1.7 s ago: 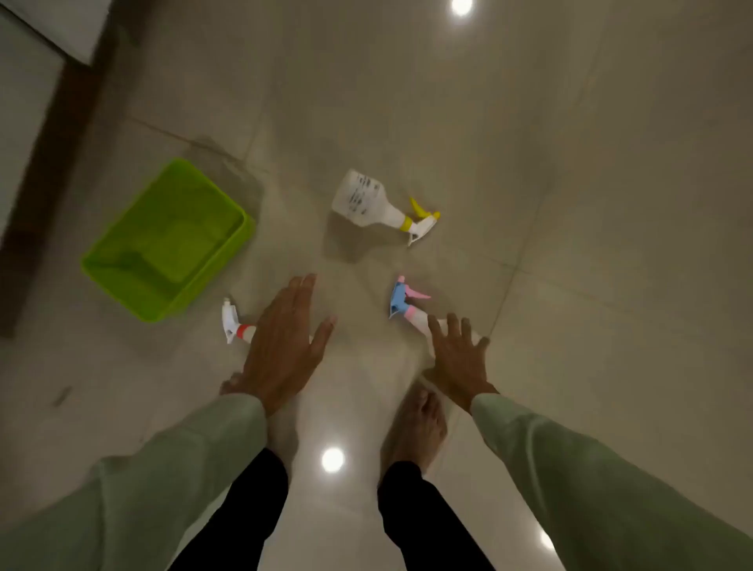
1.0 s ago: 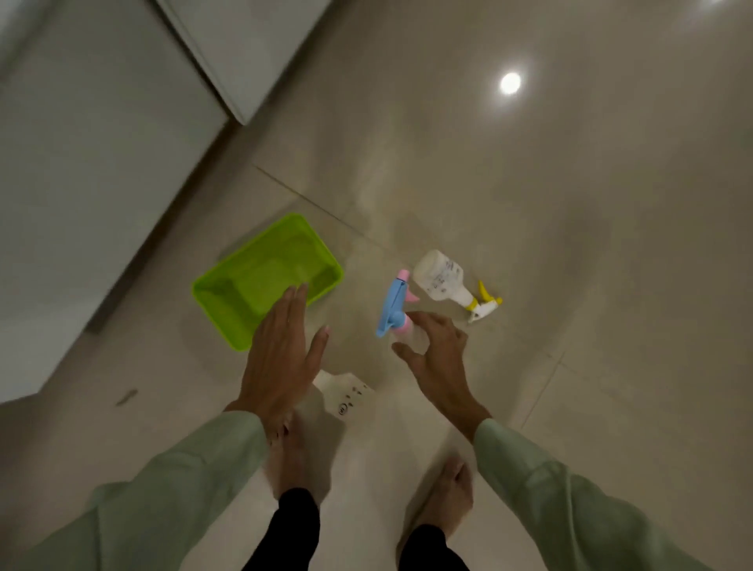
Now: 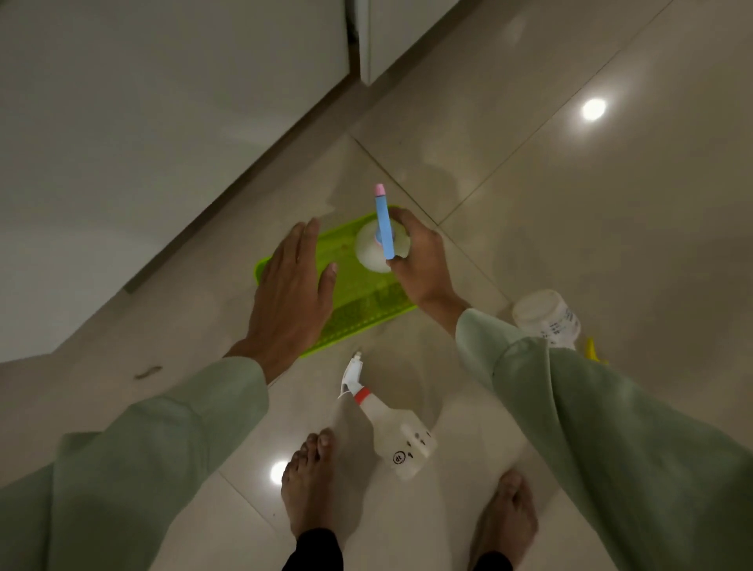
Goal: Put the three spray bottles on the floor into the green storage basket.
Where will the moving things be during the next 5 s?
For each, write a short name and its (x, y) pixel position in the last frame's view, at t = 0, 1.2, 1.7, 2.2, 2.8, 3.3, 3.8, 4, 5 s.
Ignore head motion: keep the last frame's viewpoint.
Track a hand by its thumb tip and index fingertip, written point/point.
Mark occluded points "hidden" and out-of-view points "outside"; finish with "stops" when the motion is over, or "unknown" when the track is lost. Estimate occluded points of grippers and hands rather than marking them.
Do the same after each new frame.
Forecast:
spray bottle with yellow and white head: (553, 323) (540, 330) (530, 339) (331, 308) (273, 283) (293, 281) stops
spray bottle with white head and red collar: (392, 427) (392, 427) (392, 427) (392, 427) (392, 427) (392, 427) (392, 427) (375, 417) (344, 305)
left hand: (330, 264)/(313, 222) (475, 363)/(462, 322) (426, 375)/(399, 322) (250, 361)/(213, 303) (210, 328)/(189, 285) (205, 334)/(182, 287) (300, 403)/(278, 357) (323, 401)/(304, 360) (271, 344)/(241, 299)
right hand: (397, 259)/(389, 222) (568, 378)/(589, 364) (580, 391)/(597, 345) (359, 330)/(369, 266) (267, 277)/(266, 253) (271, 299)/(295, 262) (360, 439)/(384, 396) (366, 440)/(382, 403) (350, 323)/(342, 298)

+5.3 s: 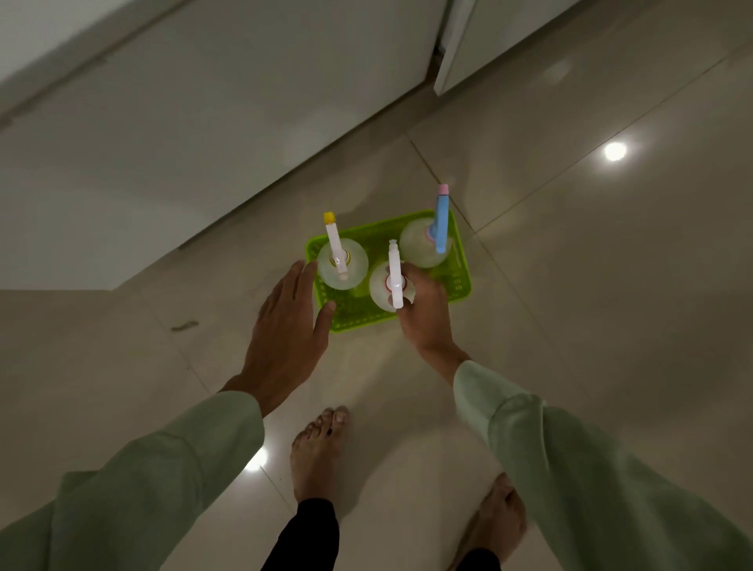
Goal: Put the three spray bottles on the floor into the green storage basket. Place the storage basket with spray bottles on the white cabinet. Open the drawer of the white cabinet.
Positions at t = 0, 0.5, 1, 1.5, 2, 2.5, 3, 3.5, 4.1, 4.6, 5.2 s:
spray bottle with blue and pink head: (426, 239) (426, 239) (426, 239) (457, 233) (713, 87) hidden outside outside stops
spray bottle with yellow and white head: (341, 260) (341, 260) (341, 260) (347, 254) (302, 229) hidden outside outside stops
spray bottle with white head and red collar: (391, 285) (398, 284) (398, 284) (417, 288) (603, 321) hidden outside outside stops
green storage basket: (387, 271) (387, 271) (386, 271) (403, 271) (517, 271) outside outside stops
white cabinet drawer: (229, 135) (229, 135) (229, 135) (229, 135) (229, 135) (229, 135) (229, 135) (229, 135) (239, 154) (262, 169) (259, 202)
left hand: (329, 302)/(309, 265) (330, 302)/(308, 265) (335, 289)/(296, 260) (323, 314)/(302, 248) (256, 467)/(123, 205) unknown
right hand: (398, 288)/(391, 278) (432, 312)/(428, 271) (441, 265)/(464, 237) (489, 277)/(478, 242) outside unknown

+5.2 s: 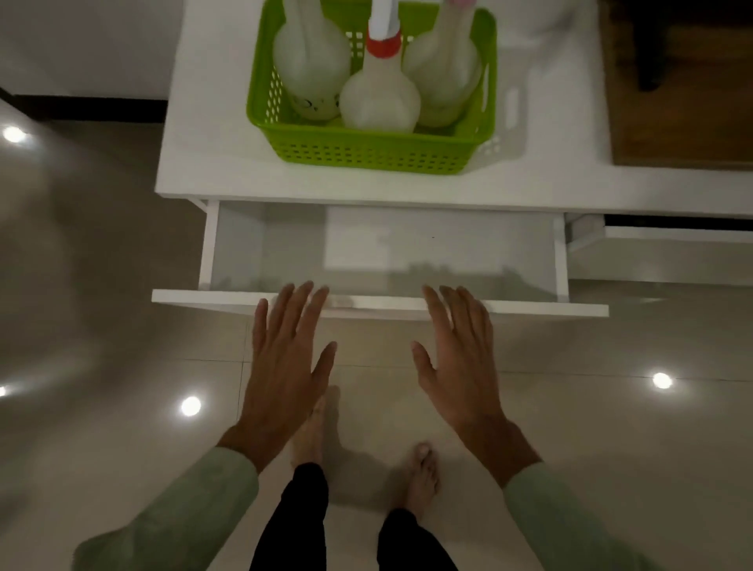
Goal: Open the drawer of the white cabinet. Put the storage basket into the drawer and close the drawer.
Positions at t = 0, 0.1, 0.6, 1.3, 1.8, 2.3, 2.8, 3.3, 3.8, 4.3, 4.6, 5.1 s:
spray bottle with blue and pink head: (445, 65) (445, 65) (445, 65) (445, 65) (443, 99) (428, 276) (420, 290) (416, 299) stops
spray bottle with yellow and white head: (311, 59) (311, 59) (311, 59) (311, 59) (292, 103) (290, 272) (321, 285) (332, 295) stops
spray bottle with white head and red collar: (380, 88) (380, 88) (380, 88) (380, 88) (372, 147) (361, 328) (370, 327) stops
green storage basket: (372, 94) (372, 94) (372, 94) (375, 87) (365, 136) (358, 306) (367, 308) (373, 315) stops
white cabinet drawer: (380, 306) (380, 307) (375, 365) (370, 390) (370, 390) (370, 390) (370, 390) (370, 390) (370, 390) (370, 390) (370, 391) (374, 335)
left hand: (330, 341)/(320, 291) (327, 346)/(321, 296) (313, 404)/(317, 360) (263, 57)/(235, 51) (242, 187)/(234, 127) (250, 353)/(238, 307) (289, 340)/(281, 313) (306, 344)/(301, 323) (281, 322)/(276, 306) (228, 397)/(235, 395) (218, 370)/(249, 369) (237, 320)/(255, 328)
right hand: (421, 339)/(428, 289) (431, 346)/(429, 295) (434, 400)/(427, 359) (466, 94)/(490, 81) (488, 179)/(467, 122) (466, 363)/(459, 301) (445, 342)/(446, 322) (441, 328)/(445, 323) (458, 332)/(460, 309) (530, 424)/(516, 422) (532, 392)/(500, 379) (513, 336)/(488, 335)

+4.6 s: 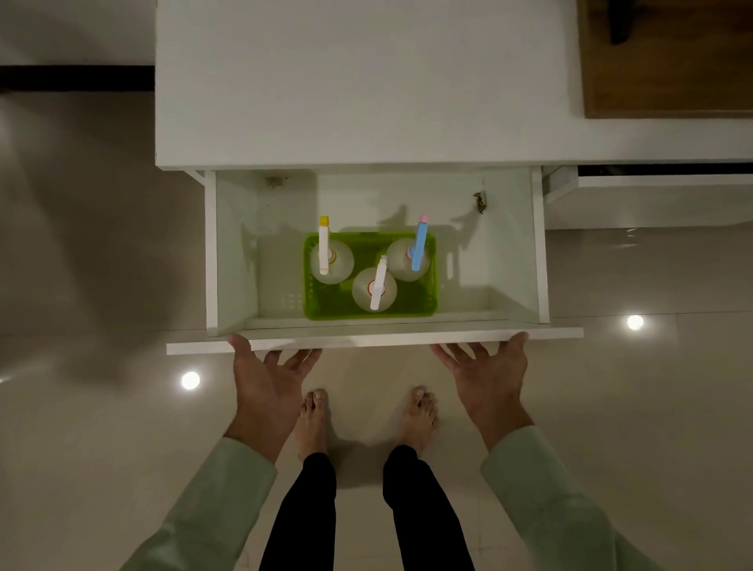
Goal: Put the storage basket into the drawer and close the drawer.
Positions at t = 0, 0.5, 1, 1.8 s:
white cabinet drawer: (375, 339) (375, 290) (373, 219) (373, 183)
left hand: (240, 329)/(264, 328) (250, 284)/(265, 291) (240, 198)/(264, 214) (223, 139)/(254, 169)
right hand: (516, 329)/(488, 321) (499, 282)/(476, 284) (497, 203)/(481, 218) (513, 155)/(483, 176)

